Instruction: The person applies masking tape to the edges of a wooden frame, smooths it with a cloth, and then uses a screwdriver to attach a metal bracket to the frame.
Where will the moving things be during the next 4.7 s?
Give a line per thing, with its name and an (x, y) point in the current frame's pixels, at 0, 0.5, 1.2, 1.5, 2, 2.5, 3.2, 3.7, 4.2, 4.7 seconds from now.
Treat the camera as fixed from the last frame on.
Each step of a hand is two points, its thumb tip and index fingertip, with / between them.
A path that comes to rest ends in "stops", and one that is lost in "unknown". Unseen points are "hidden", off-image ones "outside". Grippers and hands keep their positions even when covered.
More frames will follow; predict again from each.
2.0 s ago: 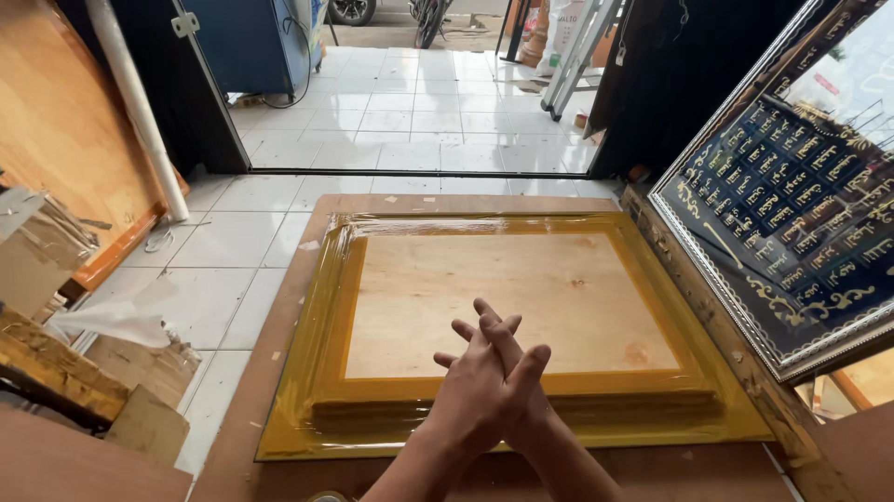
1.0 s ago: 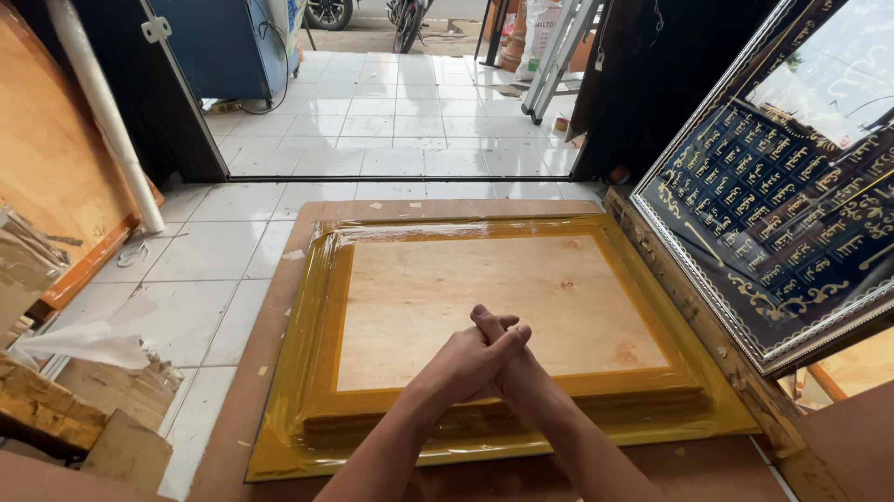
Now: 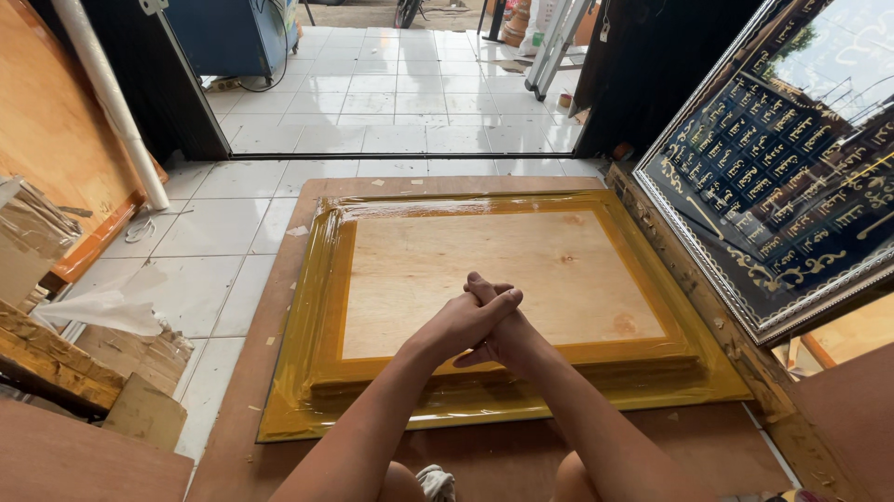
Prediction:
left hand: (521, 297)/(514, 290) (525, 295)/(518, 290) (528, 293)/(520, 285) (529, 294)/(520, 286) (520, 297)/(512, 288) (524, 299)/(516, 289) (522, 308)/(520, 302) (541, 296)/(532, 291) (552, 304)/(529, 294) outside
right hand: (471, 271)/(459, 288) (472, 274)/(457, 292) (478, 268)/(465, 282) (481, 269)/(465, 282) (479, 275)/(465, 289) (482, 291)/(469, 303) (475, 289)/(461, 298) (481, 280)/(471, 287) (486, 292)/(481, 293) (612, 499)/outside

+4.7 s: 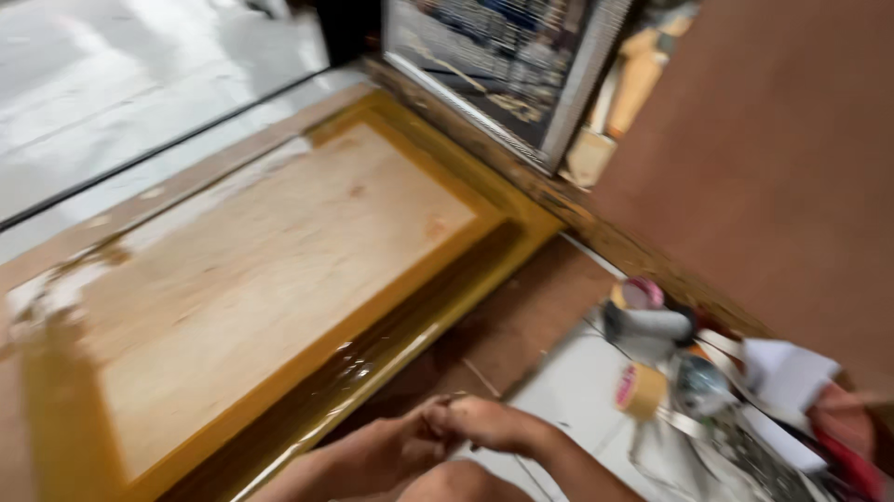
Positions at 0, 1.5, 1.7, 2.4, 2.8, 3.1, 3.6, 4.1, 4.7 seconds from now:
white cloth tool bag: (747, 446) (708, 398) (709, 399) (726, 387) (709, 393) (712, 387) (722, 382) (721, 386) (709, 396)
left hand: (439, 459)/(473, 414) (625, 467)/(647, 442) (626, 469)/(646, 445) (624, 425)/(635, 424) (623, 461)/(647, 440) (618, 451)/(654, 431) (644, 421)/(655, 442) (647, 435)/(663, 430) (628, 455)/(650, 442)
right hand: (427, 410)/(426, 440) (702, 458)/(698, 461) (669, 440)/(675, 447) (686, 444)/(675, 422) (681, 460)/(662, 446) (663, 436)/(675, 431) (683, 440)/(674, 431) (709, 465)/(693, 443) (723, 438)/(718, 409)

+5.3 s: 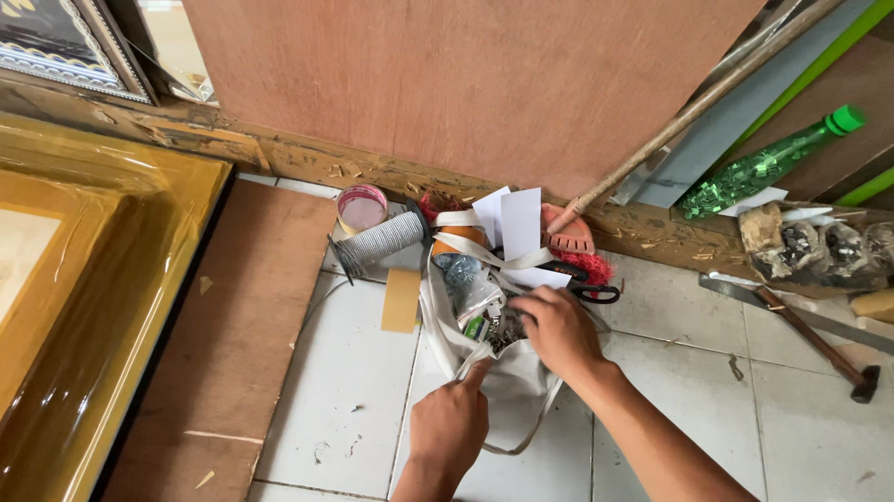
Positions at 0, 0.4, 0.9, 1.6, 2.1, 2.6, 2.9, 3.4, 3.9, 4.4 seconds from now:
black-handled scissors: (590, 293) (590, 293) (590, 293) (590, 293) (590, 293) (590, 293) (555, 298) (499, 306) (512, 404) (511, 433)
black and orange pliers: (563, 271) (563, 271) (563, 271) (563, 271) (563, 271) (546, 280) (537, 285) (522, 293) (513, 313) (514, 326)
small white paper card: (536, 279) (536, 279) (536, 279) (536, 279) (536, 279) (536, 279) (526, 280) (518, 352) stops
left hand: (468, 396)/(487, 361) (461, 373)/(464, 365) (454, 377)/(454, 371) (425, 369)/(438, 312) (412, 383)/(422, 357) (418, 387)/(438, 369) (414, 331)/(426, 359) (469, 354)/(472, 357) (484, 331)/(495, 316) (476, 365)/(499, 330)
right hand: (520, 317)/(510, 299) (504, 376)/(484, 370) (466, 320)/(470, 306) (442, 347)/(433, 333) (533, 316)/(505, 306) (475, 316)/(473, 289) (548, 310)/(538, 254) (538, 302)/(544, 283) (517, 348)/(530, 370) (576, 285)/(569, 263)

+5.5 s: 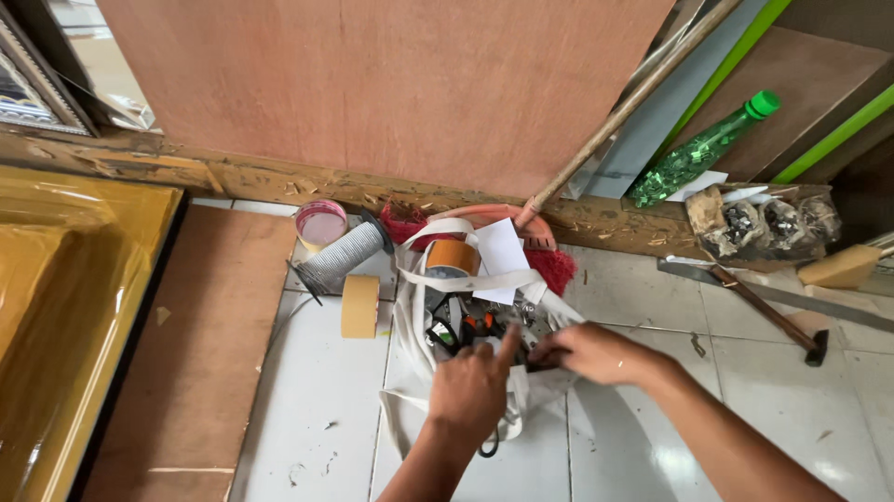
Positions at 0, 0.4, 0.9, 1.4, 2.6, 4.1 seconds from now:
left hand: (486, 377)/(516, 323) (487, 425)/(522, 360) (487, 430)/(523, 359) (486, 422)/(523, 358) (490, 410)/(522, 357) (249, 384)/(257, 367)
right hand: (551, 360)/(528, 366) (546, 352)/(545, 342) (575, 342)/(549, 314) (553, 322)/(541, 308) (524, 304)/(531, 302) (314, 331)/(290, 329)

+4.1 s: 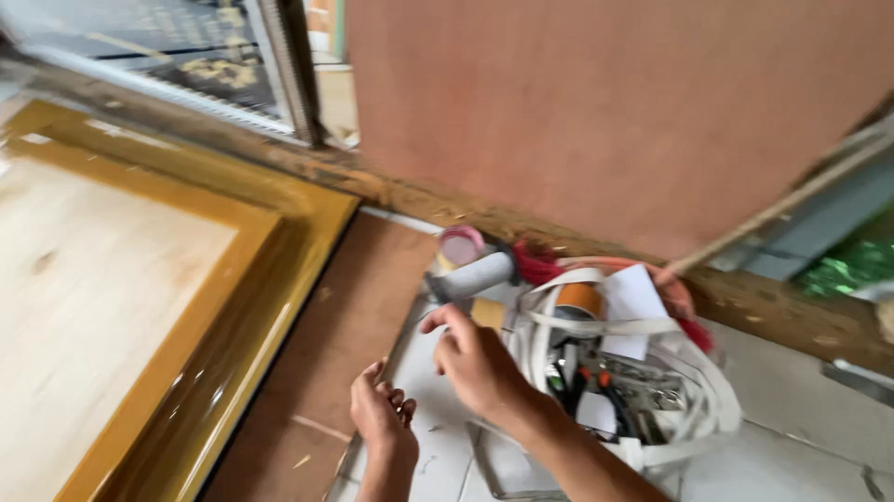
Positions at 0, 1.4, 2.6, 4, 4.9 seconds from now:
left hand: (376, 375)/(383, 362) outside outside outside outside
right hand: (446, 342)/(425, 336) outside outside outside outside

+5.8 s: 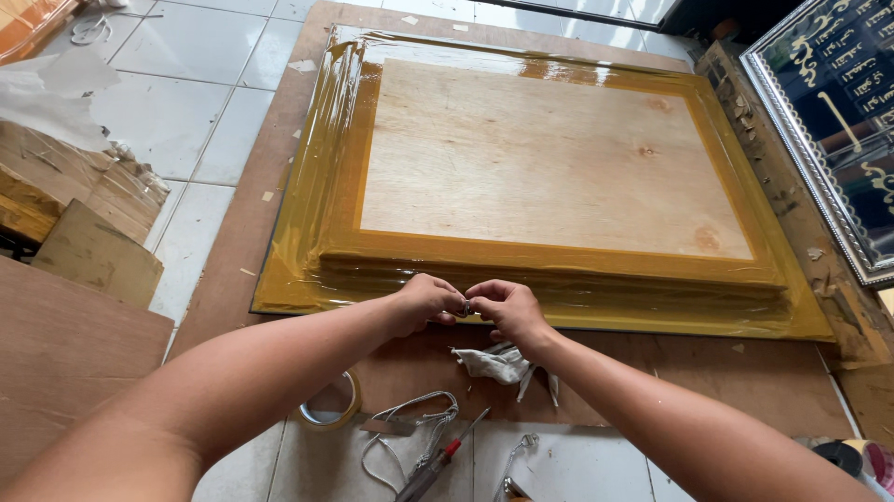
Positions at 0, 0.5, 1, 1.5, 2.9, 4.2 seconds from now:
screwdriver with clear and red handle: (443, 457) (443, 457) (443, 457) (443, 457) (511, 276) (498, 278)
small metal bracket: (465, 307) (463, 306) (466, 310) (449, 312) (447, 310) (462, 316)
left hand: (466, 305)/(467, 300) (462, 306)/(462, 302) (465, 307)/(463, 304) (449, 318)/(448, 308) (448, 308)/(447, 302) (462, 311)/(469, 305)
right hand: (469, 305)/(467, 295) (469, 307)/(467, 295) (469, 318)/(467, 304) (440, 363)/(443, 361) (524, 258)/(529, 262) (502, 276)/(501, 257)

